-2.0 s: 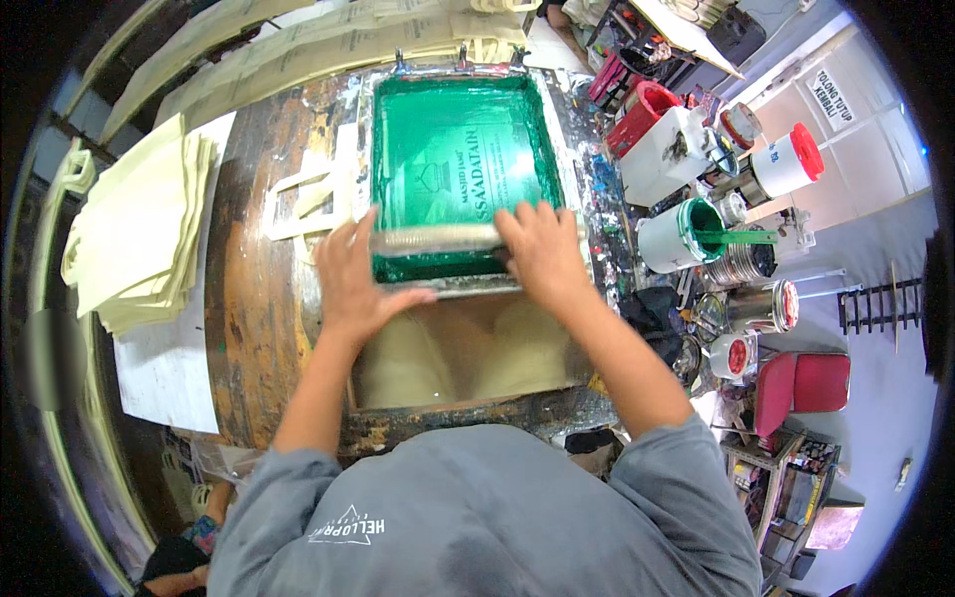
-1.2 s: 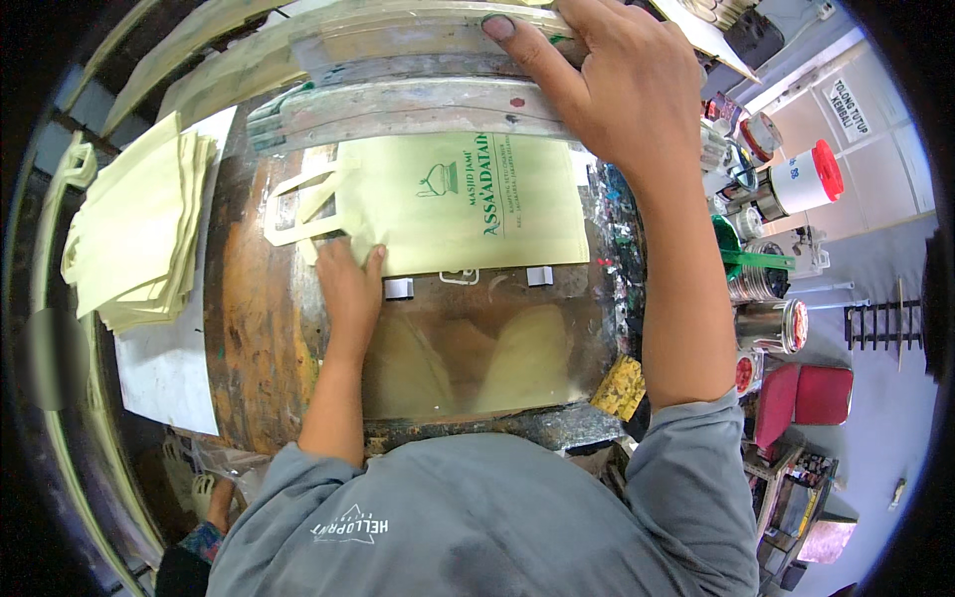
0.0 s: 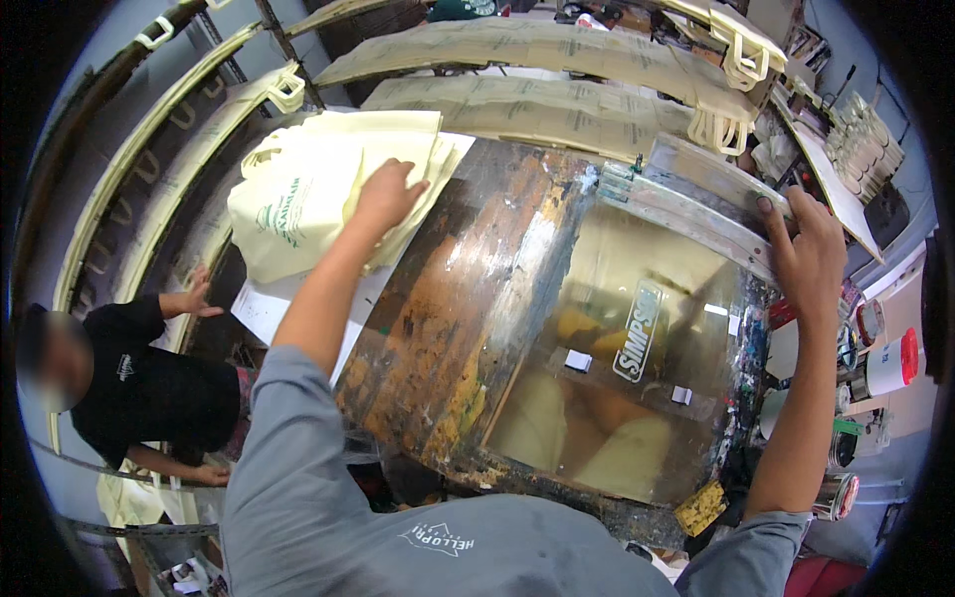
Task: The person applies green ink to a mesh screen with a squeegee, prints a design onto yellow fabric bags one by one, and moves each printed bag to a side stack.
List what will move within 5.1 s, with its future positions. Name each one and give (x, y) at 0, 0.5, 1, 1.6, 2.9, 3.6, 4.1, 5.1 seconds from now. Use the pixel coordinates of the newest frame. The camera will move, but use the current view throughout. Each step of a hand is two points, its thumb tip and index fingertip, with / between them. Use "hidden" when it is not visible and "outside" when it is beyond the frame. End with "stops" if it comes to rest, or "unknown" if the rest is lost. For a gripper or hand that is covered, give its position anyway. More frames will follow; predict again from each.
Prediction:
green-inked mesh screen frame: (689, 218) (683, 233) (680, 239) (685, 243) (684, 204) (706, 215) (680, 203) (669, 276)
wooden squeegee: (728, 179) (722, 188) (718, 196) (718, 211) (728, 175) (740, 185) (720, 211) (690, 248)
yellow fabric bag: (385, 149) (385, 169) (346, 170) (335, 178) (558, 284) (649, 319) (655, 311) (621, 258)
left hand: (421, 182)/(408, 167) (397, 137)/(409, 105) (395, 143)/(398, 120) (392, 144)/(395, 120) (592, 226)/(602, 207) (696, 253)/(704, 229) (693, 288)/(700, 249) (621, 308)/(585, 241)
right hand: (767, 204)/(795, 218) (769, 208)/(793, 203) (772, 213)/(792, 213) (766, 226)/(789, 228) (751, 172)/(780, 218) (768, 160)/(793, 216) (754, 167)/(767, 172) (722, 288)/(751, 262)

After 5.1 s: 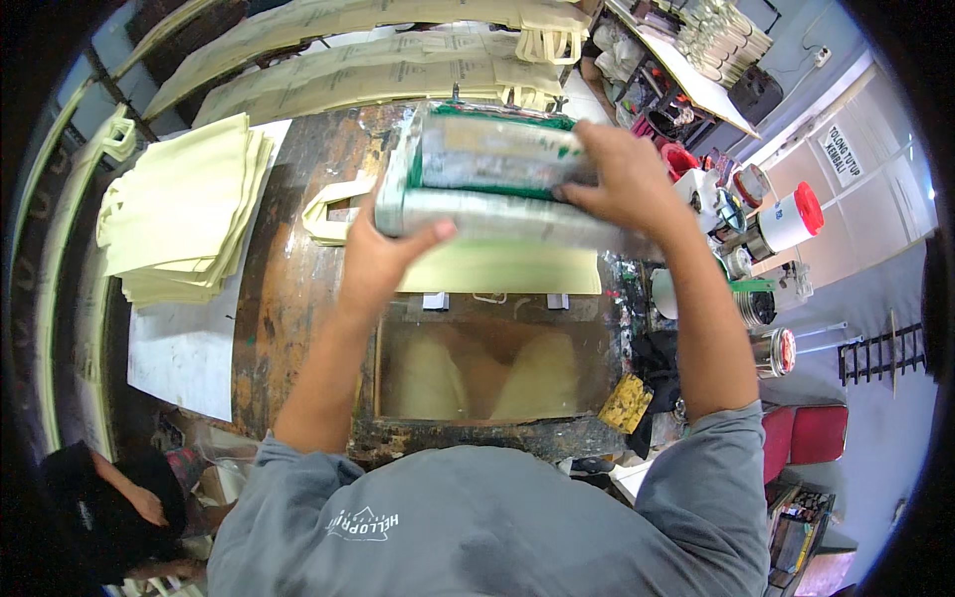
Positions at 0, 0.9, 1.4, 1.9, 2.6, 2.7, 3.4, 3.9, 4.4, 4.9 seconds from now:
green-inked mesh screen frame: (500, 187) (505, 220) (502, 212) (502, 212) (511, 197) (509, 177) (523, 100) (518, 102) (499, 107) (502, 209)
wooden squeegee: (510, 152) (499, 151) (491, 129) (495, 222) (508, 278) (516, 218) (534, 63) (533, 60) (518, 180) (507, 260)
yellow fabric bag: (477, 266) (477, 266) (477, 266) (477, 266) (477, 266) (477, 266) (499, 209) (308, 209) (210, 400) (210, 400)
left hand: (448, 233)/(401, 180) (442, 336)/(390, 278) (485, 129)/(458, 106) (488, 232)/(449, 216) (427, 315)/(386, 270) (423, 272)/(373, 234) (360, 181)/(351, 184) (262, 226)/(223, 201) (510, 269)/(475, 204) (443, 326)/(392, 272)
right hand: (558, 181)/(585, 147) (524, 171)/(528, 145) (521, 146)/(521, 118) (535, 244)/(532, 213) (520, 310)/(552, 263) (534, 248)/(575, 214) (545, 57)/(598, 95) (549, 42)/(609, 94) (542, 67)/(595, 96) (545, 279)/(553, 242)

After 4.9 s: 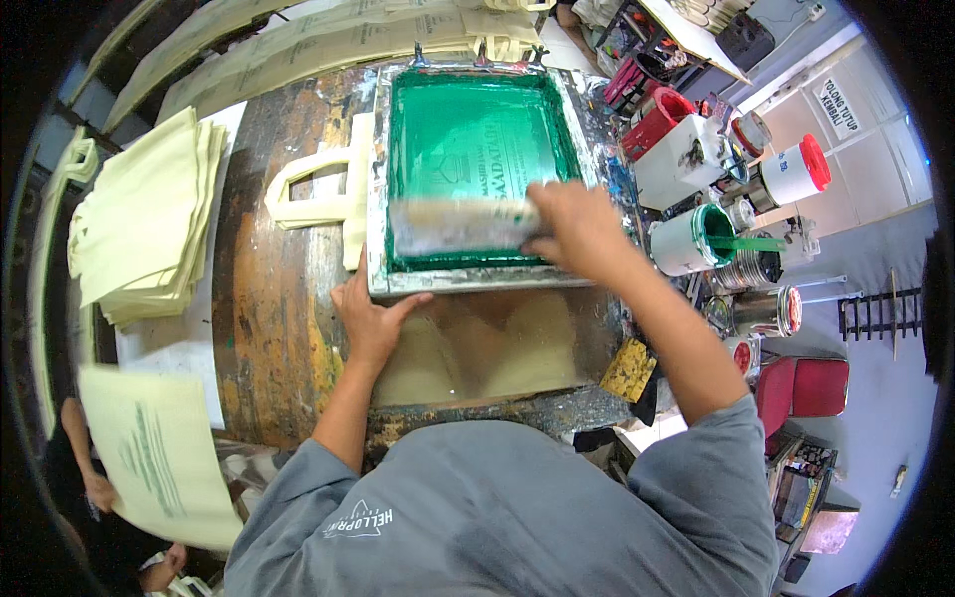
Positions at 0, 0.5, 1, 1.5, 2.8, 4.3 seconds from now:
green-inked mesh screen frame: (480, 167) (486, 177) (485, 170) (485, 170) (464, 84) (450, 59)
wooden squeegee: (489, 224) (473, 99) (468, 80) (479, 200) (495, 31) hidden
yellow fabric bag: (355, 191) (355, 191) (355, 191) (355, 191) (463, 187) (135, 364)
left hand: (426, 301)/(365, 248) (426, 318)/(362, 258) (460, 84)/(423, 64) (471, 208)/(426, 197) (347, 227)/(334, 230) (480, 233)/(427, 171)
right hand: (534, 243)/(540, 202) (505, 118)/(499, 88) (496, 96)/(493, 69) (525, 213)/(515, 183) (526, 31)/(583, 35) (522, 17)/(581, 50)

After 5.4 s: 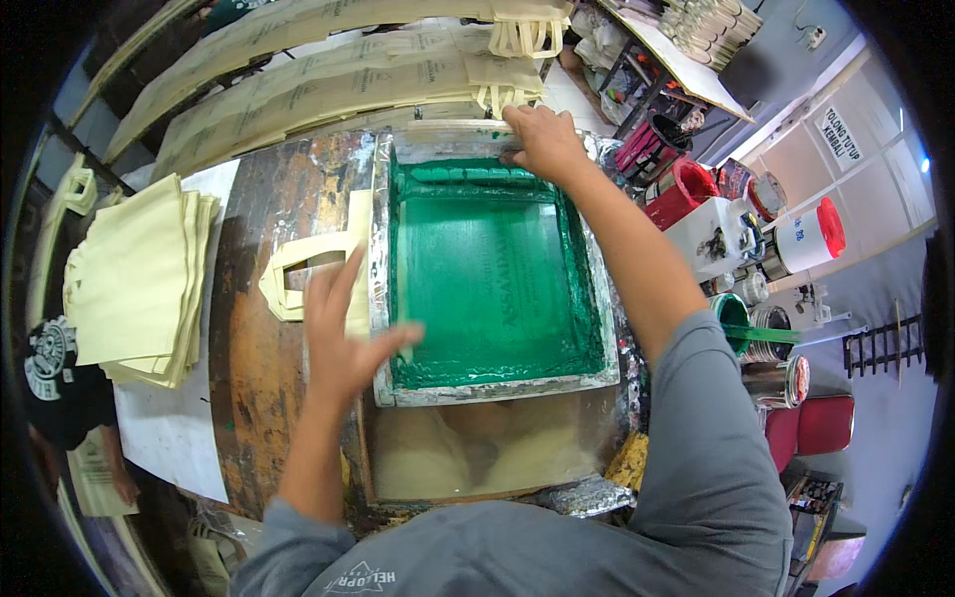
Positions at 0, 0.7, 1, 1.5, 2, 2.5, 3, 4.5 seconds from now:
green-inked mesh screen frame: (489, 266) (489, 266) (489, 266) (478, 263) (452, 166) (451, 133) (457, 125) (483, 263)
wooden squeegee: (477, 142) (488, 296) (489, 324) (505, 347) (498, 99) (495, 66) (488, 55) (499, 338)
yellow fabric bag: (358, 254) (358, 254) (358, 254) (358, 254) (462, 266) (385, 265) (170, 295) hidden
left hand: (425, 328)/(367, 249) (478, 313)/(432, 297) (471, 369)/(428, 312) (413, 397)/(354, 343) (361, 327)/(343, 329) (220, 214)/(216, 215) (231, 326)/(189, 284) (432, 413)/(368, 353)
right hand: (508, 163)/(511, 128) (539, 306)/(529, 276) (532, 341)/(533, 306) (541, 369)/(563, 327) (553, 124)/(620, 128) (558, 81)/(620, 99) (531, 34)/(607, 83) (547, 345)/(543, 316)

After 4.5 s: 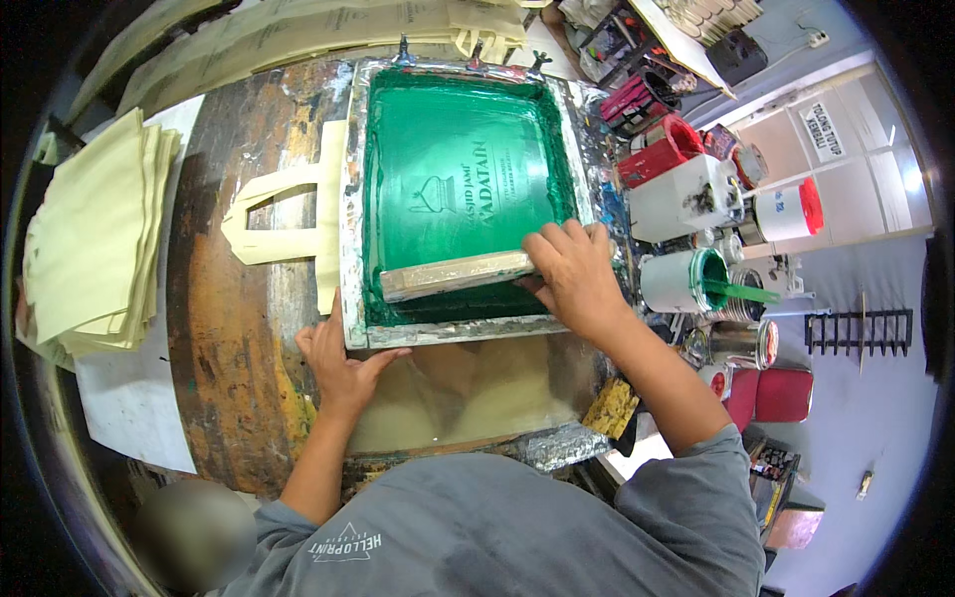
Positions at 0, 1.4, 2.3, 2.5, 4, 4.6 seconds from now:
green-inked mesh screen frame: (466, 194) (468, 207) (475, 191) (476, 146) (467, 44) (498, 51)
wooden squeegee: (480, 272) (467, 139) (480, 307) (523, 159) outside (498, 152)
yellow fabric bag: (331, 216) (331, 216) (331, 216) (331, 216) (140, 189) (194, 249)
left hand: (406, 354)/(338, 288) (463, 144)/(418, 130) (390, 352)/(332, 292) (370, 279)/(297, 231) (58, 251)/(37, 259) (516, 357)/(496, 284)
right hand: (530, 283)/(530, 251) (510, 158)/(504, 133) (502, 341)/(536, 289) (552, 210)/(619, 179) outside/(619, 29) outside/(635, 50)

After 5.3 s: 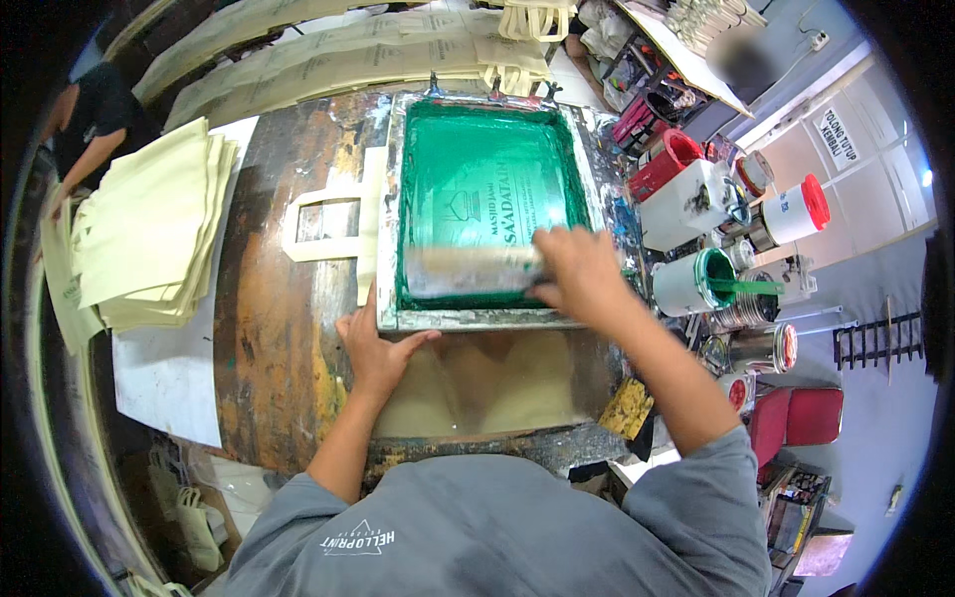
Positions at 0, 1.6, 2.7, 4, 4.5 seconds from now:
green-inked mesh screen frame: (488, 206) (495, 202) (466, 87) (478, 107) (492, 114)
wooden squeegee: (495, 269) (488, 266) (505, 37) (546, 69) (564, 82)
yellow fabric bag: (369, 224) (369, 224) (465, 202) (88, 268) (88, 268)
left hand: (437, 338)/(377, 278) (471, 304)/(429, 244) (352, 210)/(343, 195) (210, 277)/(191, 279) (195, 277)/(170, 275)
right hand: (538, 289)/(548, 249) (530, 285)/(534, 254) (564, 49)/(614, 54) (604, 89)/(627, 79) (621, 97)/(644, 83)

